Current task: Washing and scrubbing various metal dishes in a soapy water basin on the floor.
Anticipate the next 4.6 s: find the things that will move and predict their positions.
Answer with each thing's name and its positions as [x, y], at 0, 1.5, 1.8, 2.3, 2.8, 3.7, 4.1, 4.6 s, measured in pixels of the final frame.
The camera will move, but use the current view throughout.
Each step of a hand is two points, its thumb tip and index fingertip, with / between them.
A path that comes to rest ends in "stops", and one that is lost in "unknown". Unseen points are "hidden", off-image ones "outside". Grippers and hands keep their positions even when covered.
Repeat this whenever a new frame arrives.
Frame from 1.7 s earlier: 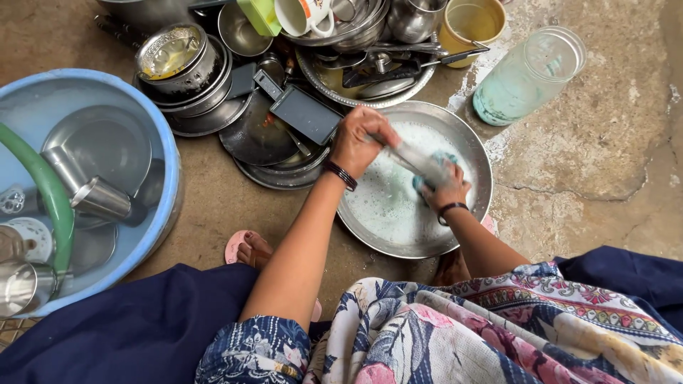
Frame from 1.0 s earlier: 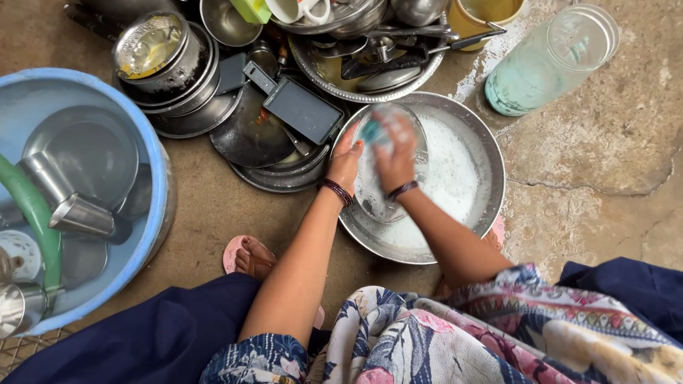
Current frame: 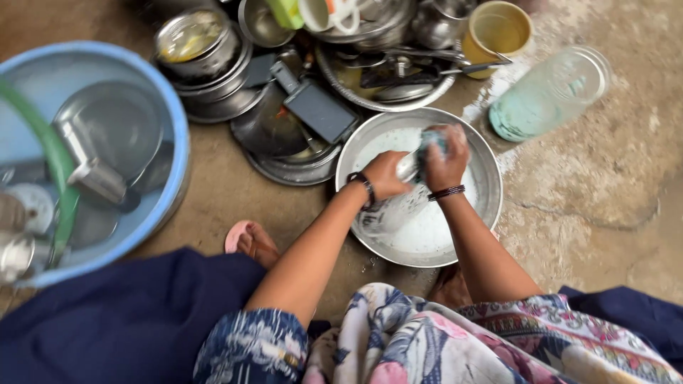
round steel plate: [399, 194] [94, 166] [102, 188] stops
teal scrubber: [431, 145] [402, 176] [404, 178] [402, 176] [402, 172] [401, 172] [404, 176] [392, 195]
black flat pan with wooden handle: [269, 123] [269, 123] [269, 123] [277, 132] [275, 135] [263, 127] [246, 177] [242, 193]
grey plastic slicer: [317, 110] [317, 110] [317, 110] [317, 110] [317, 110] [309, 106] [300, 133] [300, 133]
left hand: [412, 187]/[407, 162] [172, 157]/[145, 145] [250, 147]/[249, 138] [275, 161]/[262, 164] [269, 168]/[262, 167] [245, 138]/[254, 137] [227, 200]/[215, 199] [219, 228]/[222, 233]
right hand: [433, 143]/[445, 128] [387, 196]/[401, 166] [387, 195]/[400, 167] [386, 195]/[399, 166] [386, 194]/[397, 167] [384, 196]/[392, 166] [385, 199]/[393, 168] [320, 180]/[311, 167]

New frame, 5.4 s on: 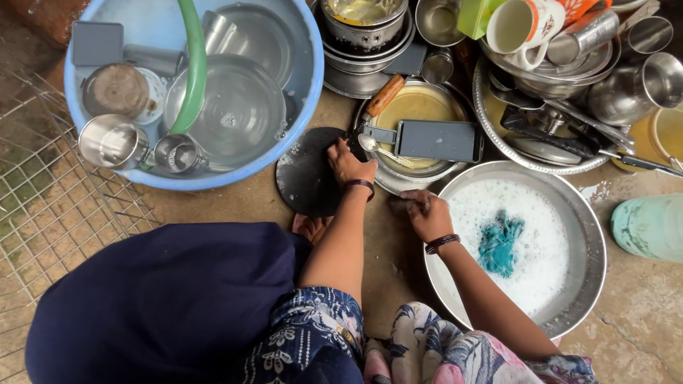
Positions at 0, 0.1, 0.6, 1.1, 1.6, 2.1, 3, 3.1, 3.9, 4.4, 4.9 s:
teal scrubber: [498, 243] [498, 243] [498, 243] [498, 243] [498, 243] [498, 243] [484, 216] [484, 218] [471, 235] [471, 253] [482, 240]
grey plastic slicer: [434, 140] [434, 140] [434, 140] [434, 140] [434, 140] [434, 140] [415, 122] [419, 123] [474, 223] [475, 223] [476, 207]
reddish food scrap: [344, 143] [355, 154] hidden hidden hidden hidden hidden hidden [321, 90] stops
left hand: [376, 162]/[341, 139] [373, 162]/[356, 148] [389, 169]/[388, 164] [387, 174]/[395, 171] [363, 152]/[365, 144] [394, 166]/[395, 145] [407, 149]/[430, 111] [409, 151]/[429, 112] [469, 190]/[465, 192] [471, 207]/[461, 195] [478, 203]/[451, 180]
right hand: [412, 206]/[404, 195] [410, 208]/[401, 196] [410, 205]/[403, 197] [407, 203]/[400, 196] [408, 206]/[400, 198] [439, 201]/[434, 194] [451, 243]/[470, 212] [450, 244]/[469, 212] [467, 227]/[470, 213] [471, 216]/[478, 199] [455, 266]/[464, 235]

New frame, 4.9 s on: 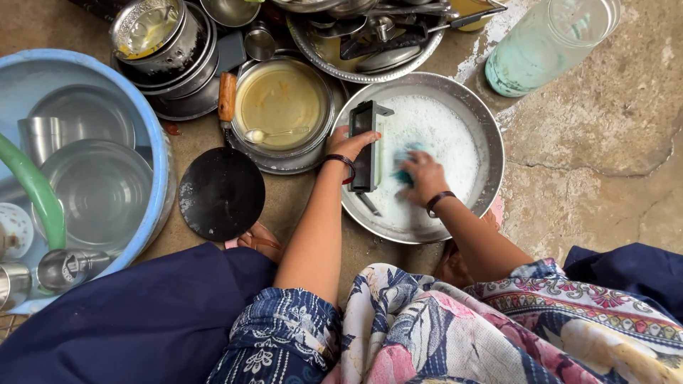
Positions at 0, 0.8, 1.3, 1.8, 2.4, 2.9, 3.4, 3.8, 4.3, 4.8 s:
teal scrubber: [407, 165] [397, 145] [387, 143] [403, 144] [405, 163] [377, 137] [382, 159] [410, 101] [397, 104] [377, 128]
grey plastic slicer: [365, 149] [378, 158] [378, 157] [384, 159] [385, 162] [381, 155] [397, 140] [397, 143] [388, 148] [388, 135]
left hand: [380, 137]/[351, 128] [382, 154]/[371, 149] [379, 154]/[371, 142] [382, 156]/[374, 131] [399, 171]/[373, 130] [387, 198]/[379, 174] [384, 190]/[380, 167] [384, 191]/[380, 157] [380, 185]/[372, 166] [381, 184]/[374, 175]
right hand: [401, 200]/[392, 169] [404, 165]/[388, 143] [399, 155]/[389, 146] [397, 168]/[391, 154] [417, 178]/[414, 160] [391, 146]/[380, 133] [396, 177]/[391, 160] [423, 112]/[420, 98] [405, 127]/[401, 113] [382, 152]/[382, 136]

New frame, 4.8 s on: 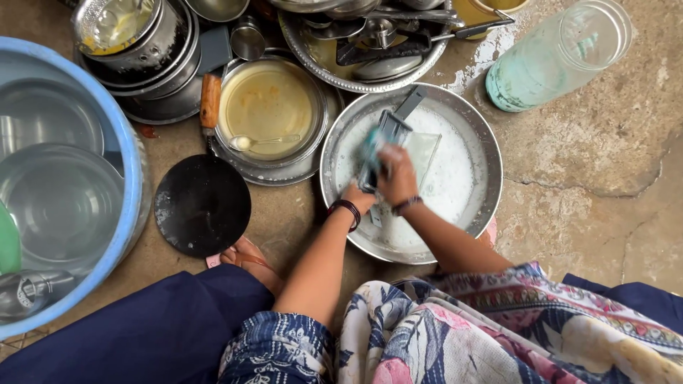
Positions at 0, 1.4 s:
teal scrubber: [374, 144] [402, 137]
left hand: [375, 198]/[368, 188] [375, 202]/[361, 175]
right hand: [378, 167]/[378, 152] [399, 164]/[405, 153]

